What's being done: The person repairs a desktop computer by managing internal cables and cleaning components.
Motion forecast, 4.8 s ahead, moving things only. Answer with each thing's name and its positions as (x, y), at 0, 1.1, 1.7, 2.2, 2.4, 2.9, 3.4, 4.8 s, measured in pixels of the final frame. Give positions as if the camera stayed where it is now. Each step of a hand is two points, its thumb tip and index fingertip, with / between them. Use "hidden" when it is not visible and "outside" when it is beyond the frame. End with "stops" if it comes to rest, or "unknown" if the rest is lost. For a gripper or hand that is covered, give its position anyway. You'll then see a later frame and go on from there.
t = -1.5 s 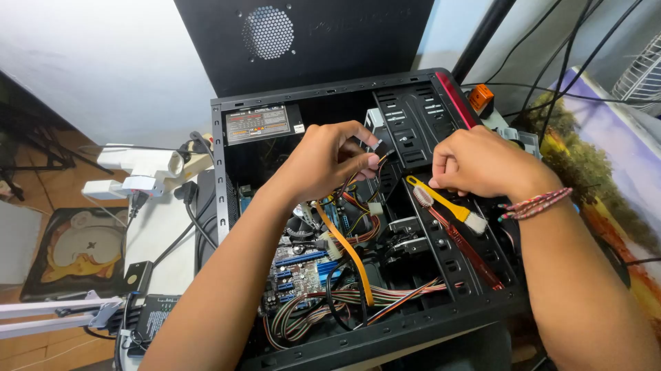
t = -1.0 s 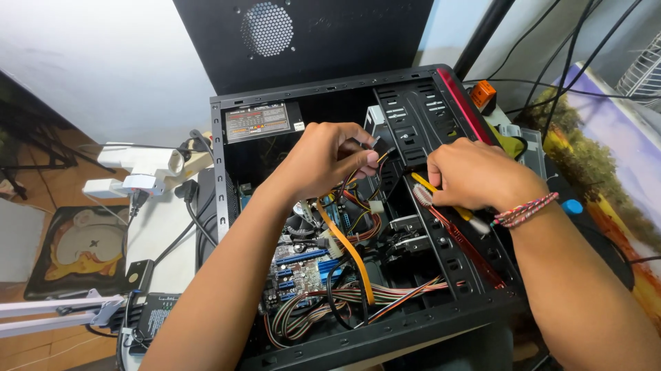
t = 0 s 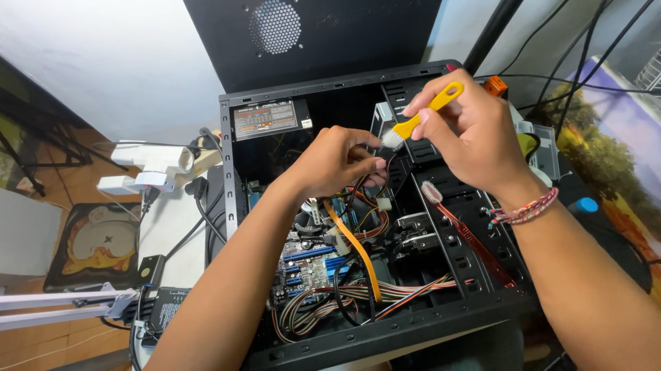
yellow cleaning brush: (421, 116) (427, 118) (427, 119) (428, 117) (428, 116) (419, 130) (428, 130) (439, 163)
multicolored power cable with black connector: (380, 160) (381, 157) (379, 158) (382, 155) (386, 160) (380, 163) (385, 162) (357, 131)
left hand: (381, 160)/(384, 150) (380, 156)/(377, 155) (376, 155)/(375, 155) (378, 155)/(374, 150) (382, 166)/(378, 156) (386, 181)/(368, 159) (384, 182)/(367, 161) (365, 122)/(356, 100)
right hand: (422, 112)/(422, 105) (434, 112)/(431, 104) (429, 115)/(425, 108) (433, 107)/(432, 89) (435, 106)/(437, 85) (420, 122)/(421, 99) (431, 115)/(438, 99) (420, 151)/(431, 118)

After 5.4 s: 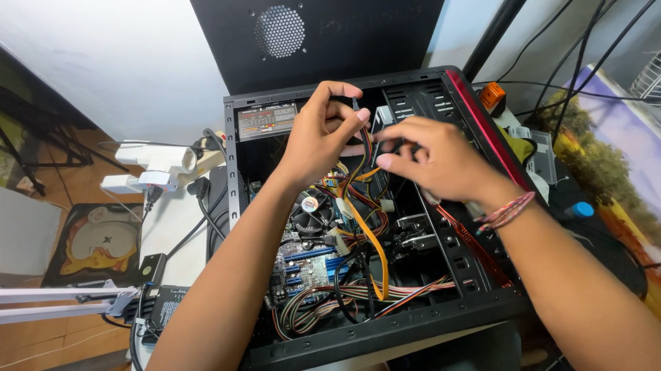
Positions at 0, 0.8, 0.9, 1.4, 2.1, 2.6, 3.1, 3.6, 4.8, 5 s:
multicolored power cable with black connector: (365, 134) (390, 104) (397, 100) (411, 119) (382, 170) (376, 200) (385, 220) (369, 231) (382, 233) (386, 233)
left hand: (364, 112)/(357, 96) (348, 134)/(353, 96) (348, 149)/(355, 129) (341, 220)/(352, 199) (339, 221)/(345, 194) (339, 231)/(346, 194) (356, 261)/(358, 253) (352, 271)/(358, 267) (378, 257)/(378, 221) (377, 256)/(371, 238)
right hand: (381, 161)/(380, 142) (401, 127)/(396, 120) (409, 120)/(404, 113) (435, 121)/(411, 99) (376, 183)/(376, 176) (380, 211)/(376, 203) (392, 244)/(379, 214) (378, 240)/(367, 221) (386, 243)/(380, 199) (398, 230)/(384, 206)

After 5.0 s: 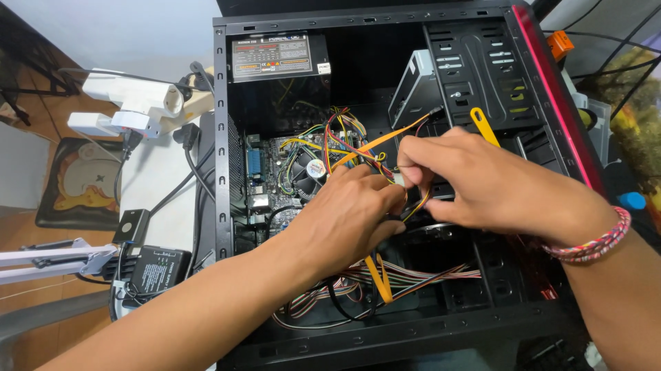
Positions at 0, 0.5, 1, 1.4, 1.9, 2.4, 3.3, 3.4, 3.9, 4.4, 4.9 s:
multicolored power cable with black connector: (413, 208) (400, 187) (400, 202) (413, 191) (407, 213) (402, 213) (405, 214) (405, 214) (407, 214) (407, 213) (410, 204)
left hand: (398, 234)/(393, 212) (400, 229)/(390, 212) (403, 196)/(382, 192) (409, 203)/(403, 183) (403, 236)/(390, 228) (385, 245)/(384, 241) (385, 237)/(392, 232) (384, 238)/(393, 231) (390, 238)/(397, 232) (401, 242)/(400, 228) (396, 248)/(400, 225)
right hand: (430, 207)/(416, 175) (402, 176)/(403, 130) (415, 211)/(407, 189) (413, 211)/(433, 161) (418, 223)/(437, 185) (448, 248)/(442, 222) (451, 244)/(444, 214) (449, 243)/(442, 213) (450, 240)/(442, 215) (454, 242)/(441, 217) (449, 245)/(439, 218)

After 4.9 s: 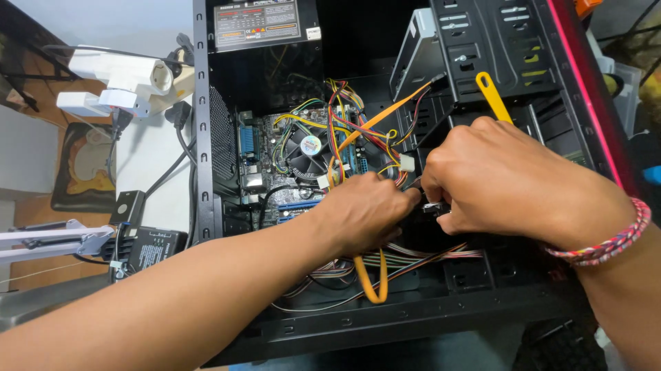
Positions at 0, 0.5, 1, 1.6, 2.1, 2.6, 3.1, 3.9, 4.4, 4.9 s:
multicolored power cable with black connector: (409, 184) (397, 188) (381, 193) stops
power adapter cable with white and black plugs: hidden hidden hidden hidden hidden hidden hidden (243, 172) (315, 152) (319, 124)
left hand: (394, 230)/(398, 207) (390, 184)/(388, 175) (355, 85)/(339, 50) (337, 125)/(313, 122) (325, 92)/(309, 73) (325, 67)/(303, 90) (315, 68)/(306, 91) (203, 141)/(212, 109) (259, 179)/(275, 156) (263, 133)/(272, 123)
right hand: (448, 227)/(438, 198) (433, 165)/(453, 158) (456, 69)/(445, 43) (430, 84)/(425, 64) (355, 184)/(352, 164) (309, 209)/(308, 197) (322, 198)/(327, 193) (274, 185)/(268, 165) (380, 147)/(360, 123) (362, 170)/(350, 121)

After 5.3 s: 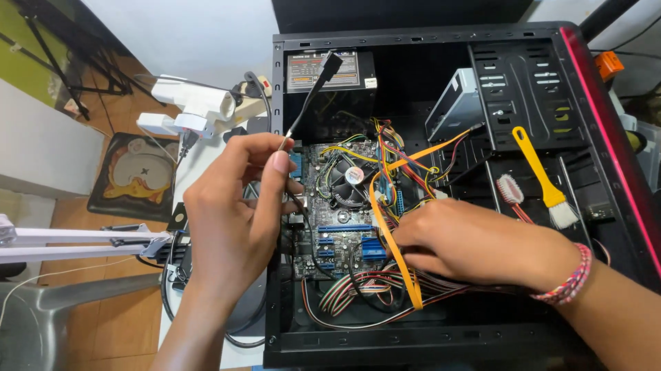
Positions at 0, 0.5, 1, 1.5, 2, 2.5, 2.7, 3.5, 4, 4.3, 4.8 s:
power adapter cable with white and black plugs: (305, 108) (374, 212) (408, 211) (418, 205) (435, 213) (451, 226) (445, 220) stops
left hand: (283, 154)/(288, 145) (326, 220)/(331, 205) (379, 221)/(378, 207) (416, 295)/(408, 239) (407, 246)/(413, 230) (436, 231)/(429, 224) (413, 229)/(421, 222) (424, 236)/(416, 245) (423, 236)/(413, 243) stops
right hand: (404, 266)/(404, 256) (410, 232)/(405, 218) (437, 221)/(421, 213) (443, 224)/(429, 205) (453, 224)/(430, 197) (462, 230)/(476, 201) (470, 231)/(456, 202) (466, 229)/(460, 205) (459, 229)/(462, 213) (454, 232)/(454, 207) (458, 233)/(455, 210)

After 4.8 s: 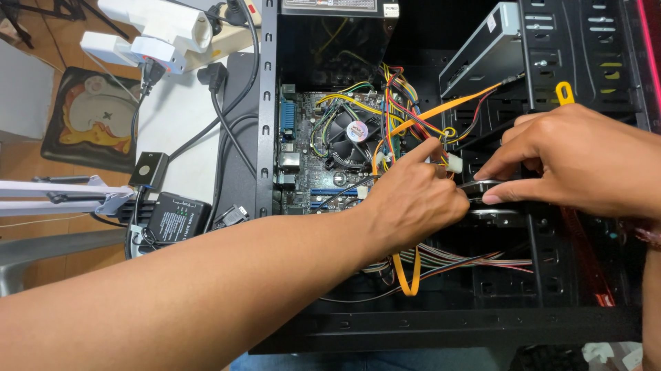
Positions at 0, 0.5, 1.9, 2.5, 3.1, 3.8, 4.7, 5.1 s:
power adapter cable with white and black plugs: (470, 188) (470, 187) (471, 187) (475, 186) (475, 185) (394, 181) (395, 158) (390, 162)
left hand: (445, 202)/(430, 212) (445, 202)/(431, 208) (445, 198)/(429, 208) (445, 193)/(432, 202) (448, 192)/(430, 200) (374, 179)/(366, 169) (375, 168)/(349, 158) (365, 174)/(346, 175)
right hand: (485, 202)/(482, 176) (486, 204)/(483, 177) (499, 198)/(483, 171) (503, 196)/(489, 172) (495, 200)/(488, 174) (476, 162)/(488, 148) (454, 184)/(463, 171) (467, 190)/(470, 171)

